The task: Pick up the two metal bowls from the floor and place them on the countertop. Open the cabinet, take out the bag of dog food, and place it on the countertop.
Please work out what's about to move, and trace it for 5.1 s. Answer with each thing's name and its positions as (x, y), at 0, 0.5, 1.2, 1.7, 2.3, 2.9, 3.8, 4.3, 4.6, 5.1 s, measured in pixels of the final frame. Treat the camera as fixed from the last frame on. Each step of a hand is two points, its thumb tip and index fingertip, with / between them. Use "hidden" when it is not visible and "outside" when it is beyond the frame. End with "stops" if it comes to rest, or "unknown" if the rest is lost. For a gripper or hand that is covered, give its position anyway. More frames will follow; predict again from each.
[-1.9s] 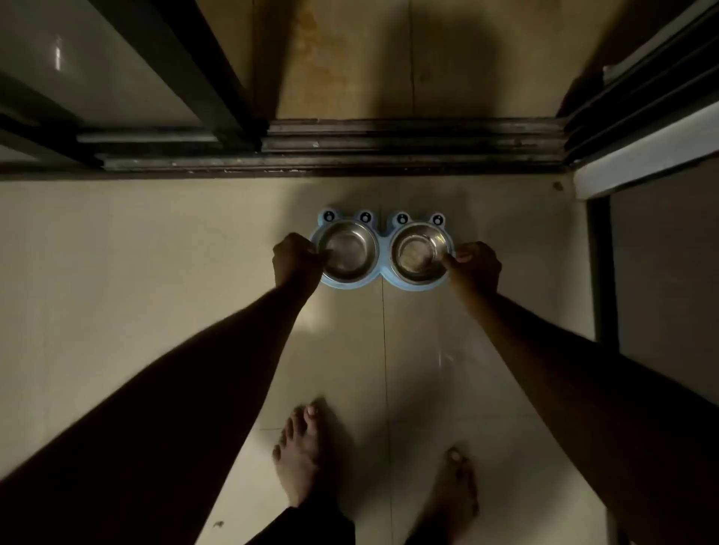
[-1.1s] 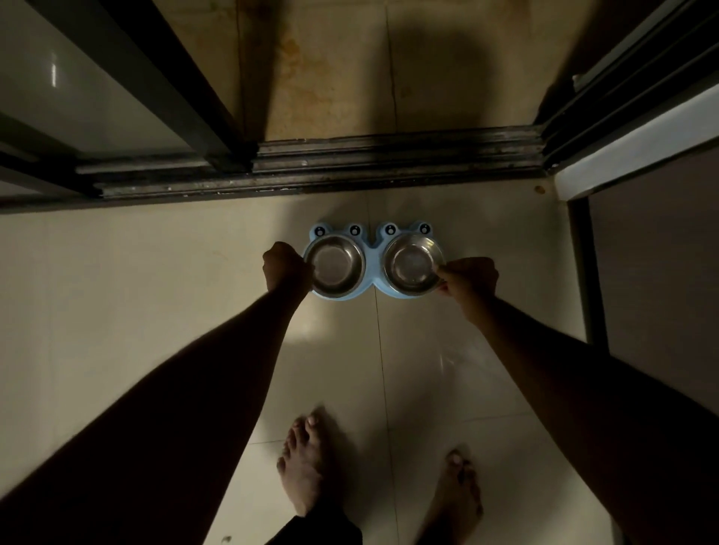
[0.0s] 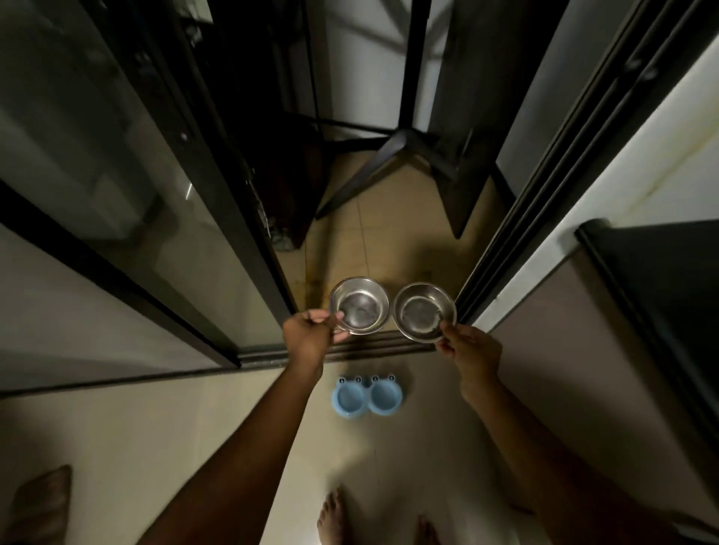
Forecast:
steel pet bowl: (359, 306) (394, 257) (704, 280) outside outside outside outside stops
steel pet bowl: (424, 312) (501, 265) outside outside outside outside outside stops
left hand: (341, 316)/(333, 316) (365, 260)/(358, 259) (658, 276)/(640, 266) outside outside outside outside unknown
right hand: (441, 325)/(443, 332) (532, 286)/(533, 297) outside outside outside outside outside unknown

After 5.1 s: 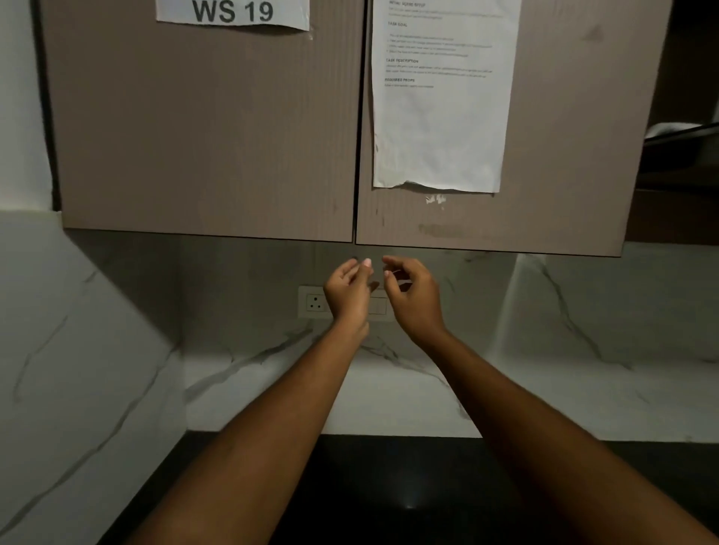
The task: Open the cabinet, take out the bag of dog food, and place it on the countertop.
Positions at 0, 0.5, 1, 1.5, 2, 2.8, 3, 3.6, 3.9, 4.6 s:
brown cabinet door with paper sheet: (500, 124) (494, 130) (581, 89) outside outside outside stops
left hand: (368, 266)/(357, 264) (349, 238)/(374, 245) (409, 245)/(424, 256) outside outside outside (638, 297)/(631, 278) (417, 190)/(404, 170) (426, 195)/(395, 174) (433, 186)/(402, 181)
right hand: (388, 272)/(384, 258) (388, 254)/(390, 235) (448, 255)/(468, 221) outside outside outside (666, 312)/(667, 273) (466, 194)/(475, 183) (442, 194)/(464, 180) (451, 182)/(454, 189)

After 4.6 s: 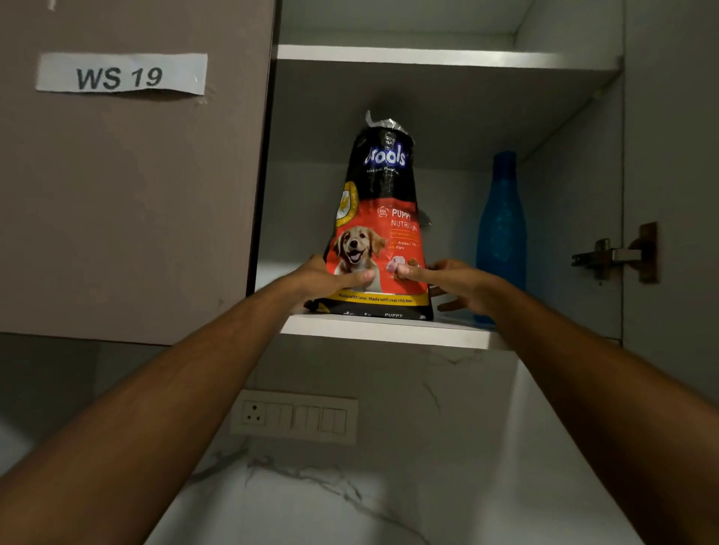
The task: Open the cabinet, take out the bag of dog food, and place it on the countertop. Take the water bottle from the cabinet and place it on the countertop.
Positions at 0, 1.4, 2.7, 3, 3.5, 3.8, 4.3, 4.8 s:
black and red dog food bag: (376, 225) (362, 252) outside outside outside outside stops
left hand: (378, 272)/(351, 264) (357, 376)/(302, 329) outside outside outside outside (389, 330)/(375, 284) (479, 258)/(462, 232)
right hand: (399, 267)/(417, 274) (389, 398)/(415, 351) outside outside outside outside (450, 328)/(461, 307) (496, 254)/(525, 232)

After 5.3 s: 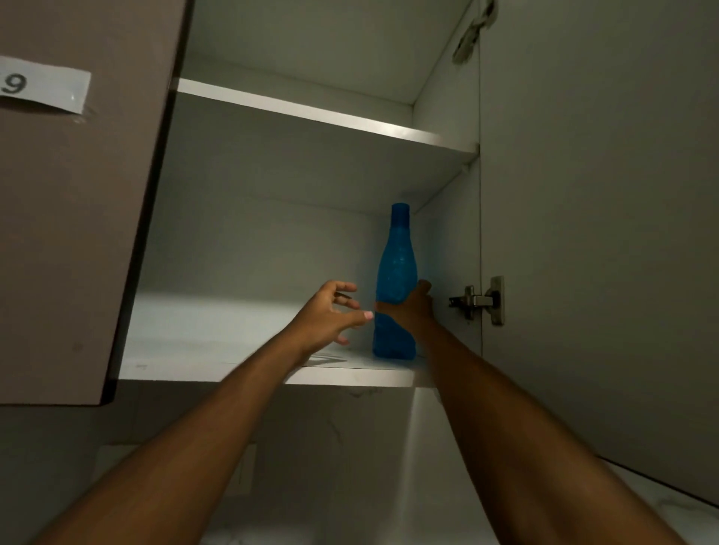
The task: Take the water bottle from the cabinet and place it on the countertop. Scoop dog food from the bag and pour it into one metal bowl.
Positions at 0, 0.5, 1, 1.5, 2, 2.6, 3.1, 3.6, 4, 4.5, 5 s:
blue water bottle: (397, 283) (394, 276) (381, 256) (384, 275) outside outside outside outside outside stops
left hand: (368, 310)/(358, 287) (366, 305)/(360, 285) (327, 304)/(328, 293) (305, 333)/(311, 338) outside outside outside outside outside outside outside
right hand: (371, 304)/(415, 284) (363, 303)/(411, 293) (347, 290)/(389, 278) (338, 344)/(394, 312) outside outside outside outside outside outside outside

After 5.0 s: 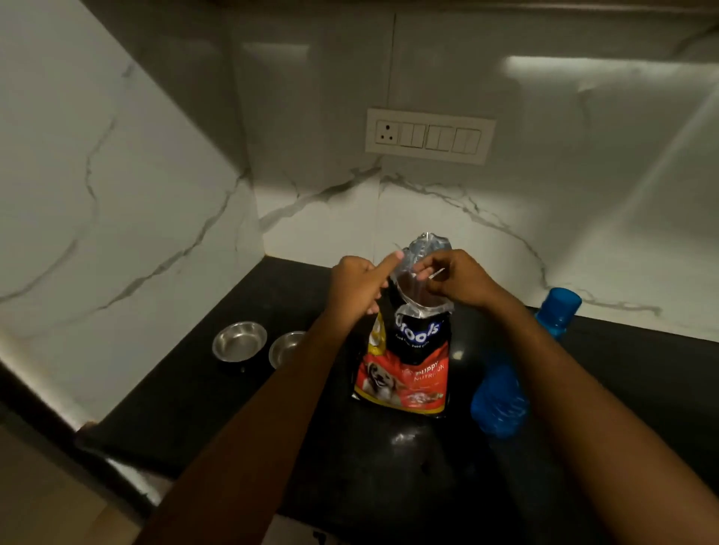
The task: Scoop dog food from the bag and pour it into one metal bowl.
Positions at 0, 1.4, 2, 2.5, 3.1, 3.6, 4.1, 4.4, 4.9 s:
black and red dog food bag: (407, 340) (396, 359) (401, 357) (402, 359) (402, 344) stops
red plastic scoop bowl: hidden (391, 323) (423, 308) (430, 297) (403, 244) (266, 260) (240, 305) (243, 315) (244, 322)
left hand: (396, 252)/(382, 288) (369, 309)/(365, 329) (372, 300)/(370, 321) (375, 299)/(372, 319) (351, 229)/(359, 239) (217, 256)/(232, 263) (214, 309)/(222, 306) (219, 322)/(223, 316) (218, 333)/(222, 320)
right hand: (429, 288)/(416, 275) (391, 315)/(382, 302) (455, 302)/(443, 298) (452, 306)/(445, 294) (429, 250)/(411, 234) (302, 248)/(282, 255) (267, 297)/(257, 307) (264, 303)/(260, 299) (260, 314)/(267, 305)

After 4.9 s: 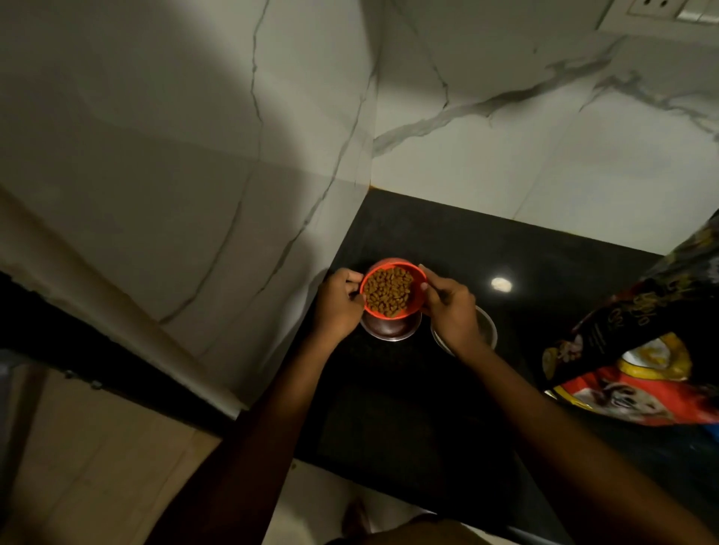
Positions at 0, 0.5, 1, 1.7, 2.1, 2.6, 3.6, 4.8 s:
black and red dog food bag: (644, 343) (644, 343) (644, 343) (644, 343) (644, 343) (644, 343) (644, 343) (705, 358)
red plastic scoop bowl: (394, 289) (394, 292) (396, 282) (384, 278) (401, 269) (420, 265) outside hidden
left hand: (361, 301)/(362, 283) (359, 305)/(362, 289) (363, 297)/(363, 283) (352, 294)/(353, 281) (359, 289)/(367, 278) (383, 270)/(381, 246) outside outside
right hand: (422, 282)/(420, 267) (423, 293)/(422, 274) (425, 286)/(425, 266) (413, 290)/(414, 269) (428, 295)/(434, 269) (456, 274)/(461, 254) outside outside

